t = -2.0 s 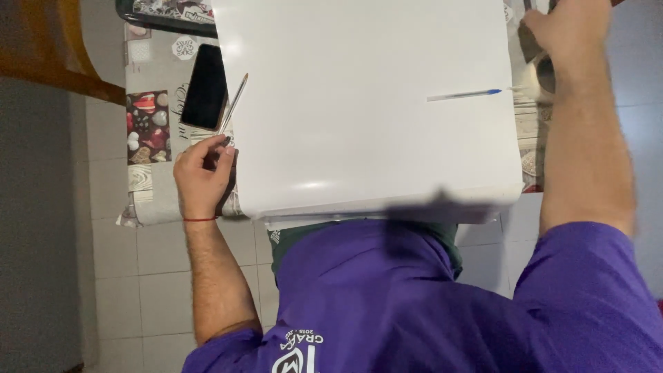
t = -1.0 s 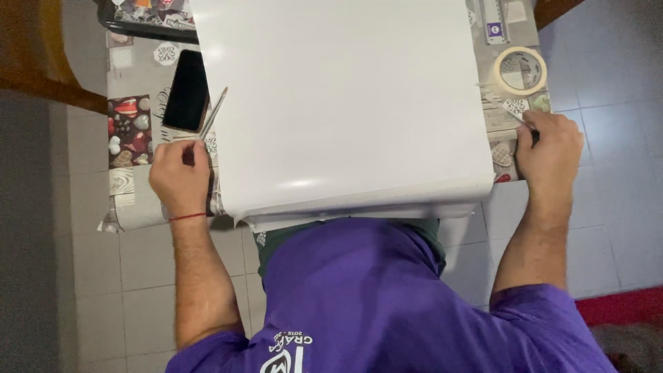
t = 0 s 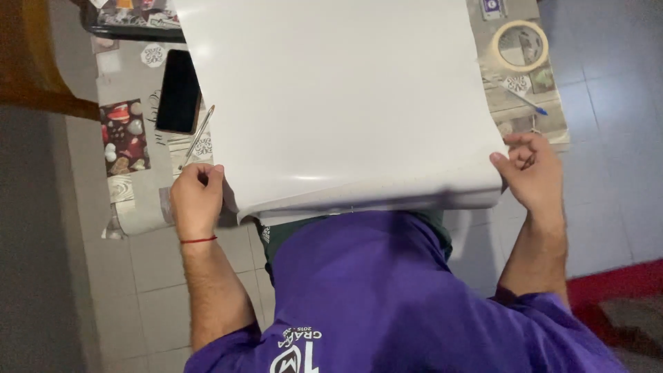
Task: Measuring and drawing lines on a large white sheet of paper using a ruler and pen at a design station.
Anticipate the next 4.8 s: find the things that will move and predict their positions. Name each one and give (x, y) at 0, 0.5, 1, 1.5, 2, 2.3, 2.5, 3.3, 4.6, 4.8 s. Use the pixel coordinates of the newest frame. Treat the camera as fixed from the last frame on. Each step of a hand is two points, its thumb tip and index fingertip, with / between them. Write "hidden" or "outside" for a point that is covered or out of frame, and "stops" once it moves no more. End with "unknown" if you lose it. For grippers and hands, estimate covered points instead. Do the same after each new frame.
large white paper sheet: (337, 91) (352, 66) (337, 49) (328, 55) stops
strip of masking tape: (365, 181) (365, 181) (365, 181) (350, 99) (363, 173) (400, 151) (383, 164) (389, 167) (360, 149) (353, 157)
left hand: (216, 166)/(215, 174) (207, 100)/(214, 107) (266, 110)/(260, 109) (301, 161)/(296, 143) (343, 157)/(326, 121) (305, 164)/(314, 158) (288, 164)/(293, 157) (309, 164)/(317, 159) (353, 144)/(361, 142) (354, 149)/(356, 138)
right hand: (496, 158)/(510, 145) (504, 93)/(511, 82) (476, 75)/(485, 73) (486, 75)/(491, 79) (523, 234)/(515, 235) (511, 136)/(525, 134) (495, 148)/(500, 130) (499, 149)/(502, 143) (373, 157)/(379, 114) (357, 196)/(335, 121)

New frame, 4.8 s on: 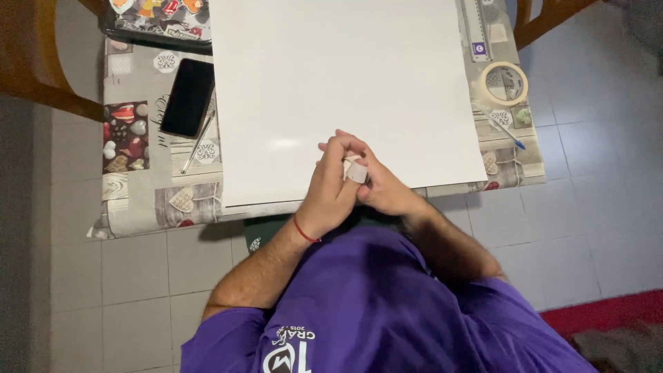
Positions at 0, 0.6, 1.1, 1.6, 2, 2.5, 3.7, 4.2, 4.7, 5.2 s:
strip of masking tape: (355, 170) (364, 163) (374, 173) (372, 166) (352, 162) (354, 160) (364, 176) (364, 167) (364, 172) (355, 178)
left hand: (358, 162)/(360, 152) (347, 160)/(350, 135) (376, 176)/(371, 154) (356, 166)/(353, 157) (343, 151)/(343, 144) (344, 149)/(343, 144) (349, 175)/(370, 160) (375, 187)/(383, 163) (376, 179)/(367, 138) (345, 154)/(346, 140)
right hand: (359, 206)/(339, 136) (393, 164)/(378, 165) (398, 133)/(407, 152) (392, 156)/(406, 169) (345, 171)/(347, 166) (346, 171)/(352, 169) (360, 168)/(366, 172) (367, 157)/(366, 143) (440, 129)/(406, 150) (373, 204)/(354, 113)

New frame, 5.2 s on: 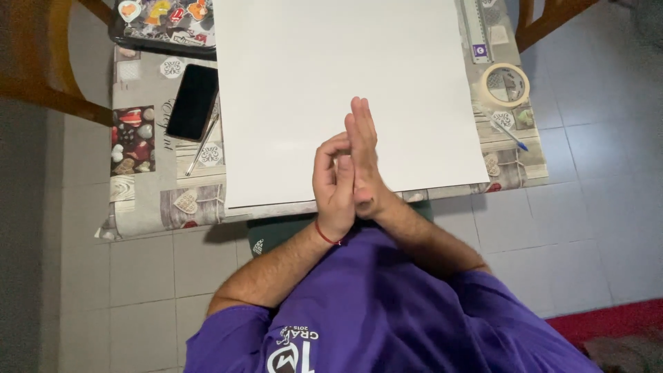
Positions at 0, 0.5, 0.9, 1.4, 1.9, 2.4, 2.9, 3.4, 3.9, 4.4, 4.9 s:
strip of masking tape: (353, 180) (346, 187) (346, 183) (347, 178) (347, 173) (353, 174) (358, 174) (363, 175) (416, 141) hidden hidden
left hand: (342, 156)/(343, 143) (326, 152)/(328, 140) (374, 164)/(394, 142) (370, 189)/(378, 197) (345, 156)/(343, 146) (307, 163)/(327, 152) (308, 161)/(347, 130) (338, 160)/(356, 123) (397, 187)/(374, 134) (372, 167)/(363, 147) (374, 178)/(365, 150)
right hand: (371, 205)/(350, 116) (378, 148)/(339, 141) (408, 140)/(374, 120) (414, 171)/(373, 124) (357, 194)/(353, 157) (342, 189)/(342, 178) (343, 181)/(338, 165) (352, 188)/(355, 161) (415, 143)/(414, 135) (499, 90)/(498, 80) (480, 89)/(493, 77)

